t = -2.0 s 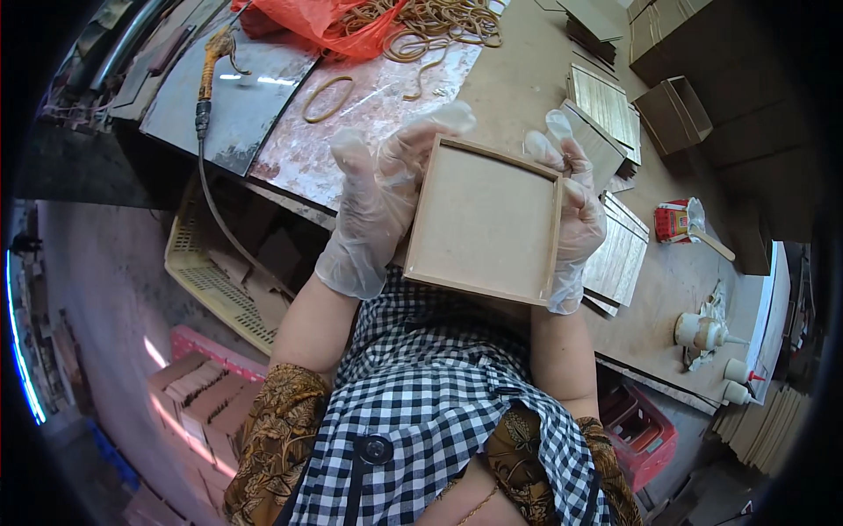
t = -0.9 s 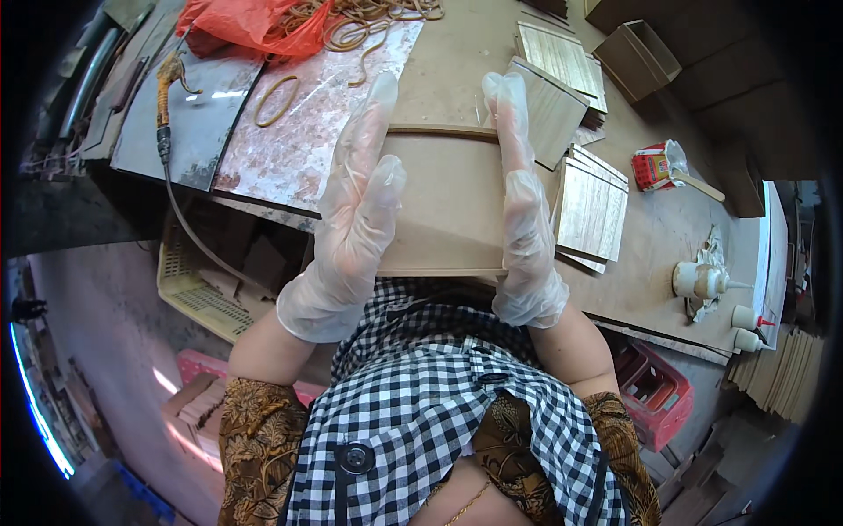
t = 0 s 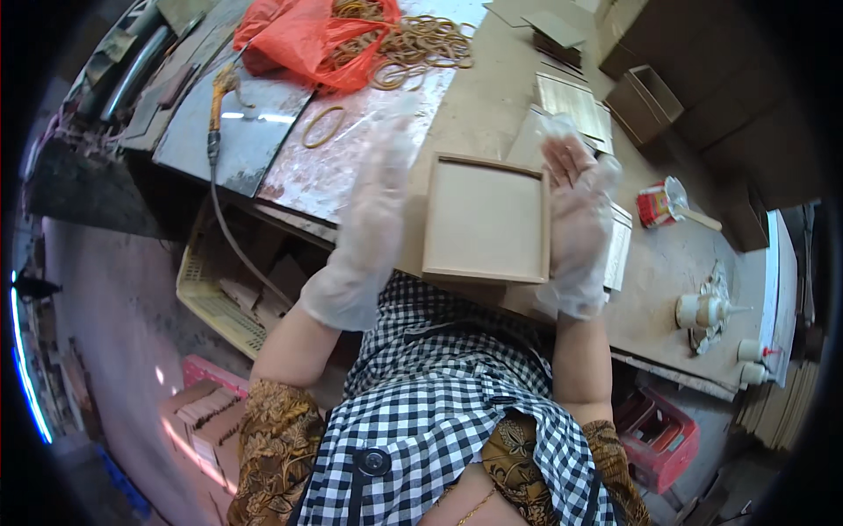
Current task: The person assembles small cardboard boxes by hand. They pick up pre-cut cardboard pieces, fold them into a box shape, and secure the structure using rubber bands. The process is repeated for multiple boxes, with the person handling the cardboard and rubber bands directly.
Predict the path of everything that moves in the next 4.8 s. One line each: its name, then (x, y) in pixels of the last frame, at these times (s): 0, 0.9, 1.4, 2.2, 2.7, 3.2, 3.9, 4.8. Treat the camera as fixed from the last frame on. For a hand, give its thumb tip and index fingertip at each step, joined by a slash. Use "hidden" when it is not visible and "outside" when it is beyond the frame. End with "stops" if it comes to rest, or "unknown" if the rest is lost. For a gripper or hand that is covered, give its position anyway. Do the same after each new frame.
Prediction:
open-top wooden box: (487, 220) (510, 203) (473, 168) (467, 197) (467, 197) (466, 192) stops
left hand: (397, 148)/(403, 122) (440, 178)/(445, 160) (372, 190)/(395, 169) (383, 198)/(406, 169) (414, 224)/(389, 166) (400, 131)/(406, 115) (431, 120)/(446, 112) (393, 74)/(389, 74)
right hand: (603, 161)/(568, 134) (578, 192)/(565, 170) (593, 211)/(575, 184) (556, 214)/(530, 173) (515, 242)/(534, 170) (550, 166)/(546, 138) (537, 144)/(514, 140) (578, 258)/(579, 232)

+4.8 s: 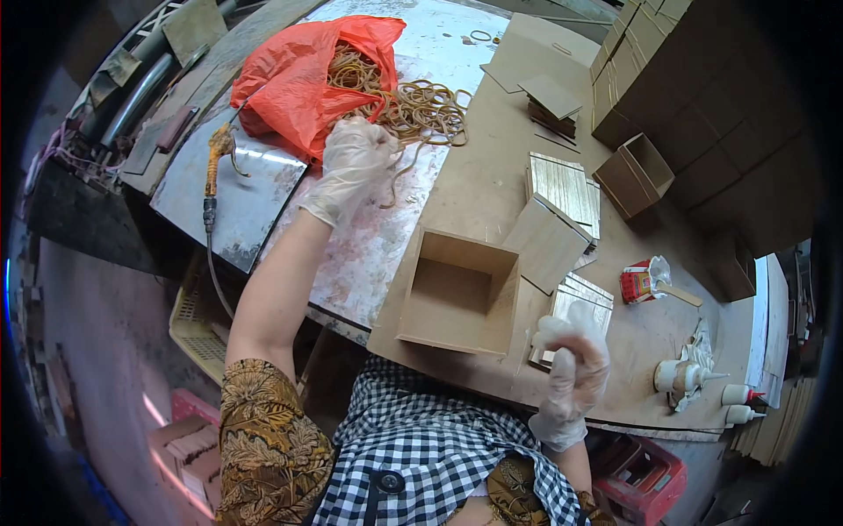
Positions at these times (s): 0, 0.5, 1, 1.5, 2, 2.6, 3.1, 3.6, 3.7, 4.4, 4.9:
open-top wooden box: (460, 293) (460, 293) (460, 293) (460, 293) (467, 287) (466, 291) (466, 303) (466, 304) (465, 305) (457, 321) (452, 322)
tan rubber band: hidden (499, 219) (475, 244) (447, 314) (465, 278) (467, 238) (470, 246) (401, 298) (528, 315) hidden hidden
left hand: (391, 146)/(387, 144) (478, 228)/(472, 228) (360, 155)/(321, 89) (366, 280)/(359, 214) (413, 252)/(422, 173) (412, 226)/(400, 164) (417, 225)/(400, 181) (424, 238)/(429, 225) (415, 247)/(423, 234) (375, 226)/(404, 224) (404, 299)/(417, 235)
right hand: (556, 356)/(560, 328) (487, 217)/(496, 206) (531, 259)/(541, 257) (521, 327)/(557, 266) (522, 298)/(527, 228) (525, 243)/(524, 228) (531, 268)/(528, 252) (528, 265)/(525, 249) (525, 268)/(525, 251) (495, 274)/(493, 248) (518, 364)/(531, 255)

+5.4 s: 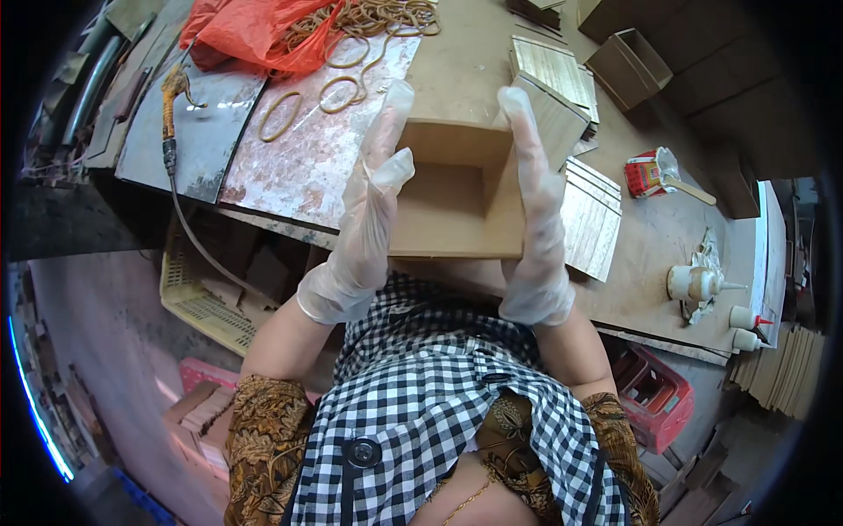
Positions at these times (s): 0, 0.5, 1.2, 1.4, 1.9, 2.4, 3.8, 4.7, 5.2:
open-top wooden box: (456, 191) (468, 184) (459, 188) (454, 183) (557, 99) (722, 136) (696, 141) (705, 153) (705, 153)
left hand: (398, 166)/(403, 97) (349, 130)/(377, 99) (382, 139)/(418, 122) (341, 145)/(350, 117) (273, 169)/(315, 76) (378, 186)/(366, 156) (396, 197)/(396, 153) (391, 201)/(399, 163) (404, 200)/(421, 172)
right hand: (566, 192)/(523, 100) (592, 149)/(506, 118) (554, 141)/(491, 125) (544, 210)/(566, 144) (618, 189)/(643, 191) (741, 164)/(744, 153) (714, 167)/(717, 160) (701, 202)/(706, 200) (694, 196)/(697, 200)

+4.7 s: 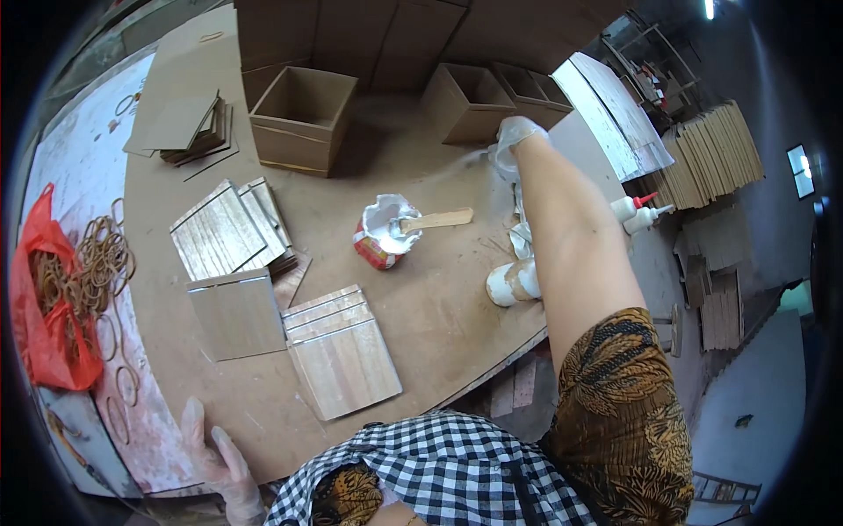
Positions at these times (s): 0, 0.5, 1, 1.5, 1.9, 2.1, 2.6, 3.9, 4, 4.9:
open-top wooden box: (468, 104) (468, 104) (472, 101) (468, 94) (458, 89) (474, 93) stops
tan rubber band: hidden hidden hidden hidden (381, 96) (411, 89) (411, 100) hidden hidden hidden
grooved wooden panel: (237, 314) (237, 314) (237, 314) (237, 314) (237, 314) (237, 314) (237, 314) (237, 314) (237, 314) (240, 416)
left hand: (215, 435)/(194, 409) (219, 432)/(209, 406) (219, 428)/(214, 410) (220, 432)/(216, 414) (221, 426)/(218, 408) (219, 429)/(216, 411) (221, 431)/(217, 412) (218, 432)/(194, 418) (207, 427)/(174, 408) (200, 399)/(209, 395)
right hand: (497, 154)/(502, 146) (488, 150)/(496, 149) (454, 126)/(452, 132) (437, 133)/(446, 129) (414, 88)/(412, 96) (414, 84)/(415, 90) (419, 92)/(424, 94) (109, 272)/(128, 245) (244, 307)/(219, 266) (441, 335)/(424, 326)

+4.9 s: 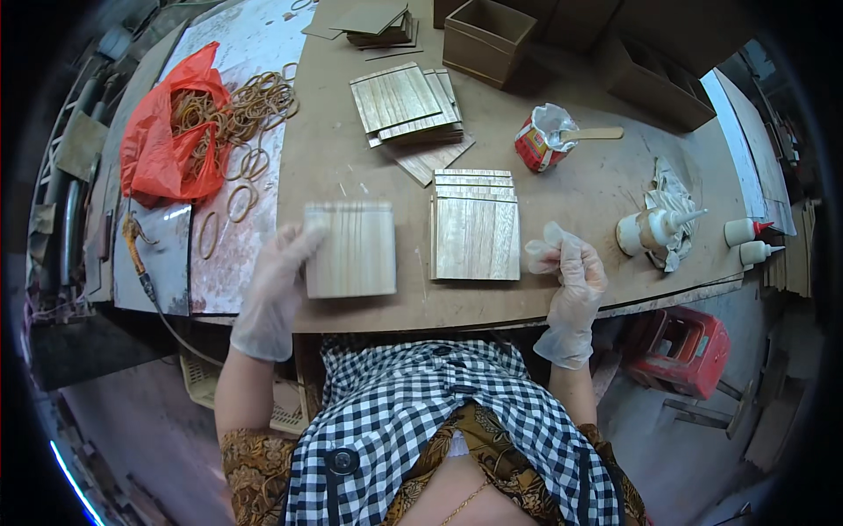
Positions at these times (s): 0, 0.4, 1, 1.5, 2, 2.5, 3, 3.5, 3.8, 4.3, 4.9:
grooved wooden panel: (350, 249) (354, 273) stops
brown cardboard square: (370, 16) (370, 16) (370, 16) (370, 16) (382, 18) (298, 131) (280, 198) (326, 222) (327, 225) (328, 226) (341, 226)
left hand: (317, 224)/(326, 228) (256, 216)/(254, 208) (290, 106)/(298, 93) (385, 60)/outside (387, 41)/outside (317, 179)/(278, 95) (277, 257)/(294, 148) (254, 264)/(272, 248) (271, 273)/(283, 260) (279, 273)/(290, 264) (280, 262)/(262, 227)
right hand: (568, 245)/(554, 234) (577, 236)/(560, 226) (569, 241)/(555, 230) (566, 243)/(551, 233) (560, 247)/(546, 239) (567, 238)/(552, 228) (391, 227)/(389, 144) (364, 220)/(350, 202) (362, 226)/(349, 208) (364, 228)/(352, 209) (379, 227)/(361, 216)

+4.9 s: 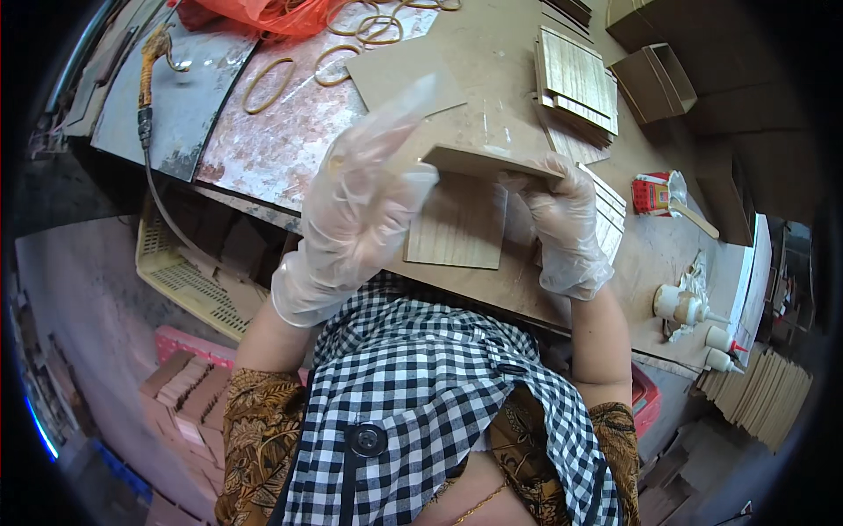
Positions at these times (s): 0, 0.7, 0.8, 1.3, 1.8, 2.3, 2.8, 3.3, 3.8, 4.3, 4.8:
brown cardboard square: (485, 166) (499, 175) (500, 171) (496, 173) (491, 170) (499, 171) (511, 172) stops
grooved wooden panel: (607, 226) (607, 226) (607, 226) (607, 226) (606, 238) (602, 207) (561, 157) (596, 205) (555, 219) (548, 222) (535, 227)
left hand: (426, 176)/(429, 117) (468, 170)/(490, 159) (469, 170)/(489, 155) (462, 175)/(480, 158) (450, 171)/(468, 156) (461, 179)/(479, 160) (477, 185)/(498, 162) (471, 182)/(488, 160) (470, 174)/(491, 156) (476, 174)/(495, 154) (474, 177)/(490, 158)
right hand: (503, 183)/(498, 163) (618, 223)/(653, 196) (616, 257)/(660, 246) (583, 285)/(643, 289) (611, 291)/(665, 291) (627, 258)/(647, 246) (540, 188)/(579, 167) (569, 251)/(592, 234) (527, 264)/(543, 244) (522, 263)/(537, 245) (507, 270)/(521, 246)

